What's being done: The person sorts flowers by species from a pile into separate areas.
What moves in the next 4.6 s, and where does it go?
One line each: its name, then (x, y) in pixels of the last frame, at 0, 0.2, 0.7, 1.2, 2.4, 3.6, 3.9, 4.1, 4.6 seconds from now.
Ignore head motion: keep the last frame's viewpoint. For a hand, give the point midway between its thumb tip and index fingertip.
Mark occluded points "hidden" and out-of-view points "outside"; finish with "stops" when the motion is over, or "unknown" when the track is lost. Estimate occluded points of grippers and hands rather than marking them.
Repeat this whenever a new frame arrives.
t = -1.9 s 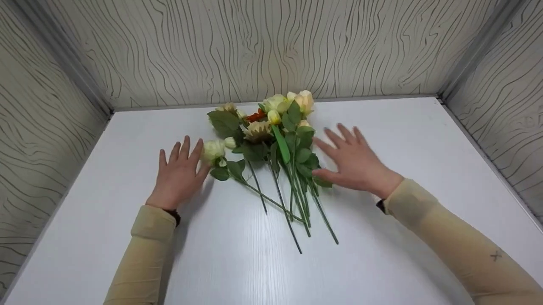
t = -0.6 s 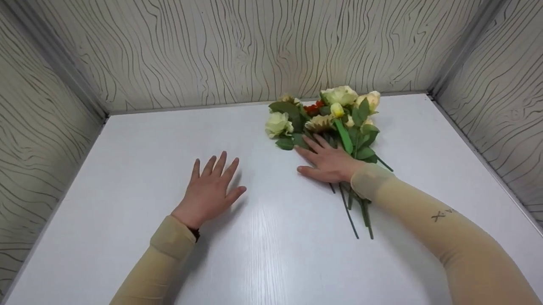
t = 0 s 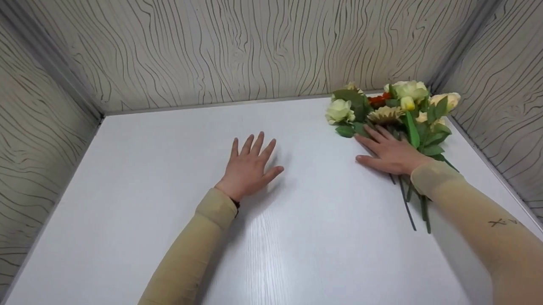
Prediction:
yellow tulip: (416, 147) (416, 146) (417, 143) (408, 110) (417, 127) (262, 139) stops
pale green-white rose: (361, 137) (360, 138) (358, 139) (366, 150) stops

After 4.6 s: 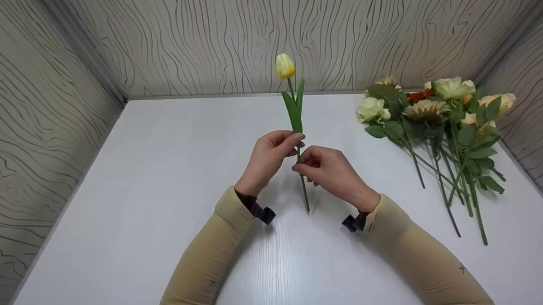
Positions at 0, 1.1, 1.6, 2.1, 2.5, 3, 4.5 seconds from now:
yellow tulip: (298, 133) (294, 135) (296, 139) (198, 131) (164, 147) (163, 146) (159, 148)
left hand: (308, 145) (308, 144) (307, 147) (212, 142) (171, 153) (169, 155) (345, 184)
right hand: (302, 175) (303, 175) (301, 177) (334, 152) (355, 147) (357, 147) (471, 171)

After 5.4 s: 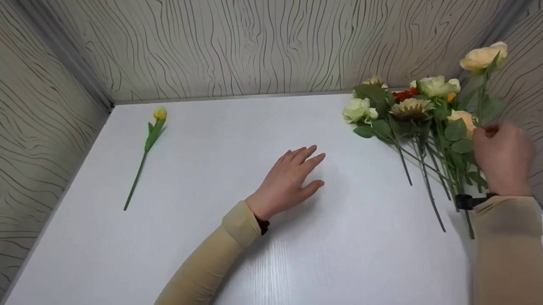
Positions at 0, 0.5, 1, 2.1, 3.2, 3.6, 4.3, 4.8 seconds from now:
peach rose: (379, 131) (307, 124) (286, 132) (276, 122) (221, 147) stops
left hand: (328, 176) (305, 147) (298, 146) (286, 145) (226, 162) (227, 161) (284, 149) (307, 163)

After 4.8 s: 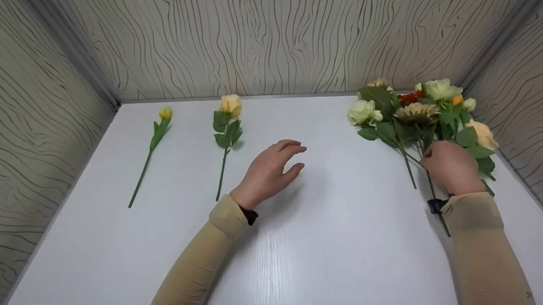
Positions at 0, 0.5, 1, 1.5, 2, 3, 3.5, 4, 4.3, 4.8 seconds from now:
pale green-white rose: (400, 148) (399, 148) (368, 114) (291, 116) (281, 104) (264, 101) (205, 133) (206, 144) stops
left hand: (311, 165) (312, 169) (312, 157) (310, 141) (296, 132) (273, 129) (215, 146) (214, 158) (212, 153) (268, 145)
right hand: (430, 171) (432, 175) (388, 149) (316, 163) (305, 189) (309, 179) (311, 174) (310, 174) (313, 173) (346, 160)

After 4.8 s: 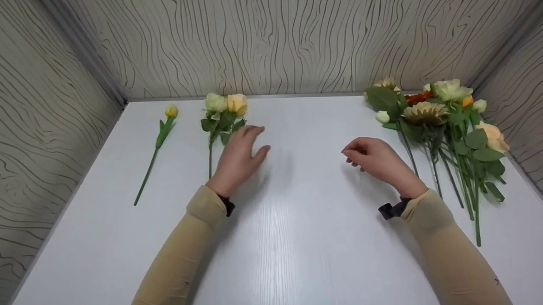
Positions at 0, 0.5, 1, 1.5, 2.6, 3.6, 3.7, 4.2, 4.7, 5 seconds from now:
cream sunflower: (433, 162) (433, 162) (438, 158) (400, 117) (342, 113) (313, 137) stops
left hand: (273, 145) (325, 165) (324, 172) (324, 169) (334, 186) (302, 143) (303, 144) (305, 147) (331, 171) (370, 202)
right hand: (351, 161) (443, 180) (442, 175) (400, 136) (342, 139) (321, 151) (321, 150) (332, 146) (390, 139) (407, 145)

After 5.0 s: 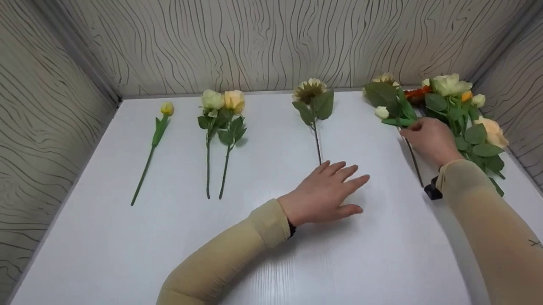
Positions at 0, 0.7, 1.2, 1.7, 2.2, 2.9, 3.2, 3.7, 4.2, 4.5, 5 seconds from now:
cream sunflower: (401, 126) (405, 123) (367, 87) (340, 93) (339, 97) (344, 108) (336, 119) (326, 132) stops
left hand: (370, 199) (389, 198) (355, 163) (346, 171) (341, 174) (327, 158) (325, 154) (324, 155) (329, 161) (358, 189) (400, 233)
right hand: (406, 141) (404, 138) (370, 114) (345, 124) (343, 125) (347, 123) (342, 129) (332, 141) (348, 139) (401, 136) (461, 155)

